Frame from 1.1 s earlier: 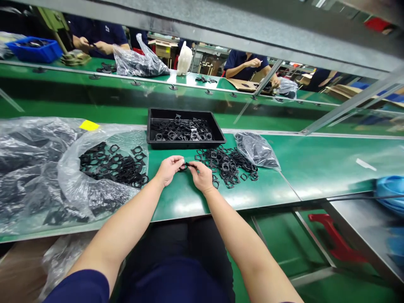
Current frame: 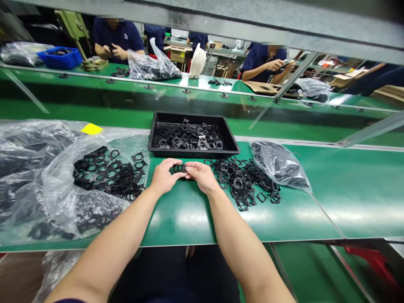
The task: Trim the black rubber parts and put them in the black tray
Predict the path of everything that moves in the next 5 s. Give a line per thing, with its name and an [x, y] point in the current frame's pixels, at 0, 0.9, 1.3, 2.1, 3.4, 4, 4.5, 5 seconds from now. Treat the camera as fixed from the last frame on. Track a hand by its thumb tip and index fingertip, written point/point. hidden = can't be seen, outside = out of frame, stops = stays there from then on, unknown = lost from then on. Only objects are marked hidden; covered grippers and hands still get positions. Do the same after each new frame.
left hand: [185, 173]/[183, 163] [187, 176]/[186, 166] [187, 175]/[186, 165] [181, 164]/[180, 167] [181, 163]/[182, 163] [183, 165]/[185, 166] stops

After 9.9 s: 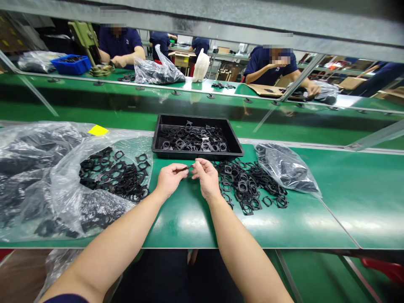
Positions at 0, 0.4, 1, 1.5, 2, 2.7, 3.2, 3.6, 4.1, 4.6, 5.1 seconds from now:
black rubber square ring part: [184, 169] [187, 170] [187, 172] [187, 172] [208, 167] hidden hidden hidden hidden hidden hidden
black rubber square ring part: hidden hidden hidden hidden hidden hidden [146, 159] [172, 165] [179, 172] stops
left hand: [188, 171]/[187, 168] [183, 167]/[182, 160] [185, 170]/[181, 163] [183, 165]/[178, 161] [183, 169]/[183, 165] [175, 167]/[175, 163] [147, 163]/[148, 166] [170, 163]/[175, 160] [179, 176]/[178, 165] stops
right hand: [196, 163]/[195, 162] [190, 167]/[193, 163] [189, 170]/[191, 169] [191, 162]/[194, 164] [207, 171]/[206, 167] [185, 165]/[188, 165] [184, 169]/[186, 162] [188, 165]/[185, 168] [185, 165]/[186, 166] [185, 168]/[186, 169] [184, 172]/[184, 168]

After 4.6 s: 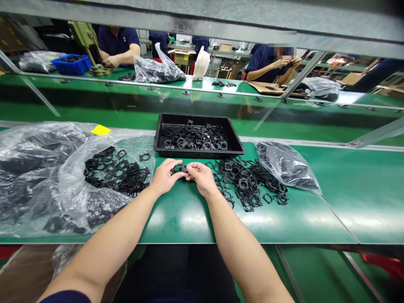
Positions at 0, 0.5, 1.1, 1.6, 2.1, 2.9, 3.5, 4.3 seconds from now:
left hand: [184, 173]/[183, 163] [183, 173]/[181, 162] [187, 176]/[184, 167] [187, 175]/[183, 165] [183, 174]/[184, 164] [180, 165]/[177, 167] stops

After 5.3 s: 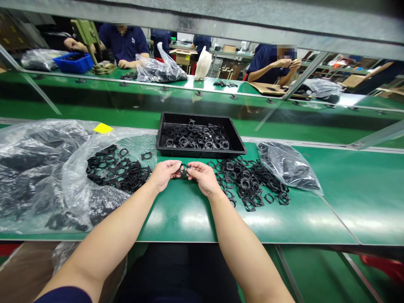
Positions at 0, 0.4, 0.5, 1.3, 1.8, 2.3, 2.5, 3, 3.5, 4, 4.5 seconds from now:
left hand: [182, 164]/[181, 163] [182, 165]/[182, 167] [182, 165]/[182, 168] [184, 165]/[184, 166] [184, 166]/[187, 168] [186, 169]/[188, 165] [183, 166]/[186, 161] [184, 166]/[189, 164] [181, 161]/[186, 166] [187, 170]/[188, 164] [188, 171]/[190, 164]
right hand: [187, 169]/[188, 165] [187, 170]/[188, 166] [187, 170]/[188, 166] [191, 165]/[191, 169] [187, 169]/[189, 167] [194, 163]/[197, 161] [190, 167]/[193, 165] [190, 166]/[191, 164] [189, 167]/[188, 162] [190, 167]/[192, 165] [191, 167]/[191, 168]

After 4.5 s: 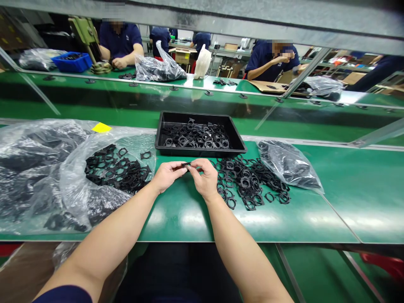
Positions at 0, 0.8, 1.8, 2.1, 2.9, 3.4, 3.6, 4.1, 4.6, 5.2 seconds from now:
black rubber square ring part: [186, 166] [183, 167] [185, 168] [185, 169] [184, 168] [185, 169] [184, 169] [187, 174] [208, 164] hidden
left hand: [187, 170]/[189, 164] [186, 170]/[189, 164] [187, 171]/[187, 168] [187, 172]/[188, 171] [181, 163]/[179, 156] [183, 168]/[180, 157] [182, 168]/[179, 158] [184, 168]/[179, 162] [179, 164]/[177, 161] [150, 159]/[149, 157]
right hand: [190, 166]/[190, 167] [190, 166]/[191, 160] [190, 167]/[188, 168] [189, 167]/[191, 168] [188, 165]/[190, 165] [190, 168]/[191, 167] [188, 169]/[188, 167] [189, 173]/[193, 174] [205, 165]/[205, 158] [204, 167]/[203, 161]

